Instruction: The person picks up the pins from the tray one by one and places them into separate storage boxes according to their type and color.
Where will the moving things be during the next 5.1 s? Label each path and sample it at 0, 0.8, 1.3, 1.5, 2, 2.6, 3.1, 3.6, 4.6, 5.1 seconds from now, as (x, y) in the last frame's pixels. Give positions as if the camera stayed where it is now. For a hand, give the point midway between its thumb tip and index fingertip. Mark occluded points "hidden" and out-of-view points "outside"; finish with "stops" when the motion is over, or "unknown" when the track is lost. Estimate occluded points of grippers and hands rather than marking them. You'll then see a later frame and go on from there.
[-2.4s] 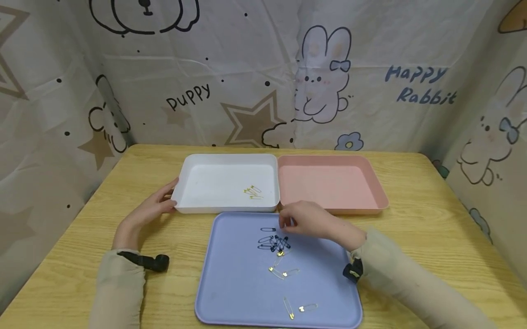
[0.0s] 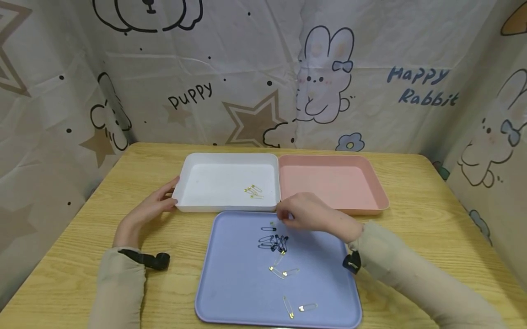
gold safety pin: (276, 221) (256, 195) (251, 191) (249, 192) stops
right hand: (281, 218) (261, 195) (255, 190) (254, 190) (252, 191) (259, 196) (266, 205) (275, 228) (282, 250) (282, 245)

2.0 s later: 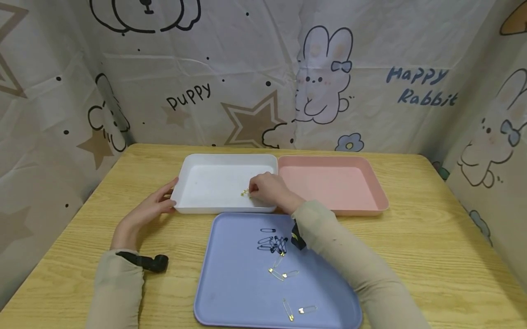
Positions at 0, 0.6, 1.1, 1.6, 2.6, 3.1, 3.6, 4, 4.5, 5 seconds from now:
gold safety pin: (278, 260) (278, 260) (278, 260) (278, 260) (279, 260) (278, 257) (272, 236) (265, 214) (259, 198) (257, 191)
right hand: (251, 192) (258, 197) (265, 206) (274, 229) (281, 252) (282, 246) (275, 229) (268, 212) (262, 195) (260, 188)

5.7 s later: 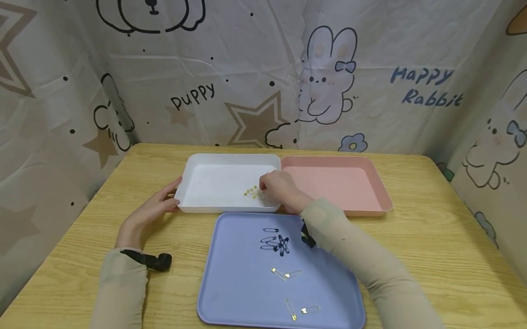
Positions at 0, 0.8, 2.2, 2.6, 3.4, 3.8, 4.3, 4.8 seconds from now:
gold safety pin: (293, 273) (293, 273) (293, 273) (293, 274) (293, 272) (289, 248) (281, 224) (270, 202)
right hand: (263, 189) (270, 199) (299, 267) (297, 271) (298, 264) (293, 246) (284, 222) (275, 201)

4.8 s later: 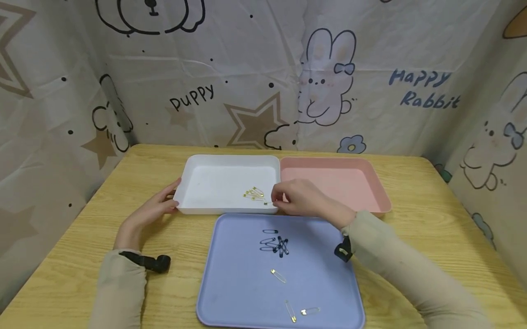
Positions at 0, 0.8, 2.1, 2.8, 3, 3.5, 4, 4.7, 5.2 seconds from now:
gold safety pin: (269, 203) (256, 191) (255, 192) (254, 193) hidden hidden hidden hidden hidden
right hand: (274, 202) (259, 189) (258, 190) (267, 202) (271, 210) (278, 240) (281, 266) (282, 267) (280, 261)

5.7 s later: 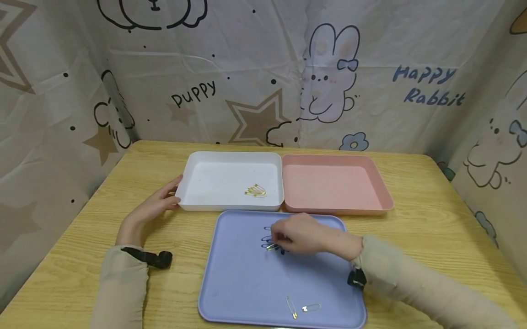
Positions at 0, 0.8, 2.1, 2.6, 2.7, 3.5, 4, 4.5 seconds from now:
gold safety pin: (273, 246) (260, 197) (253, 195) stops
right hand: (276, 240) (264, 197) (258, 193) (263, 195) (265, 197) (294, 217) (302, 247) (309, 283)

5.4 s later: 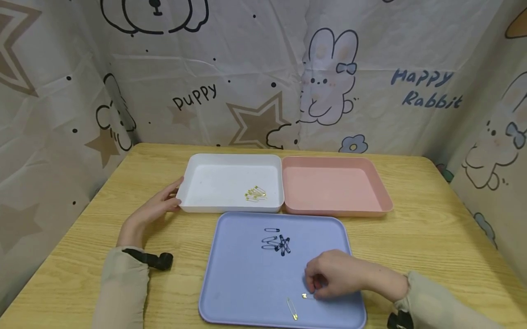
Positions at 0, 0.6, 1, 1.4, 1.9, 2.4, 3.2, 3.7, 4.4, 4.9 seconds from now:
gold safety pin: (310, 294) (310, 296) (302, 285) (292, 258) (281, 233) (273, 217) (259, 196) (253, 195) stops
right hand: (313, 289) (311, 288) (304, 279) (295, 256) (284, 230) (275, 215) (262, 196) (256, 193) (253, 193) (262, 196)

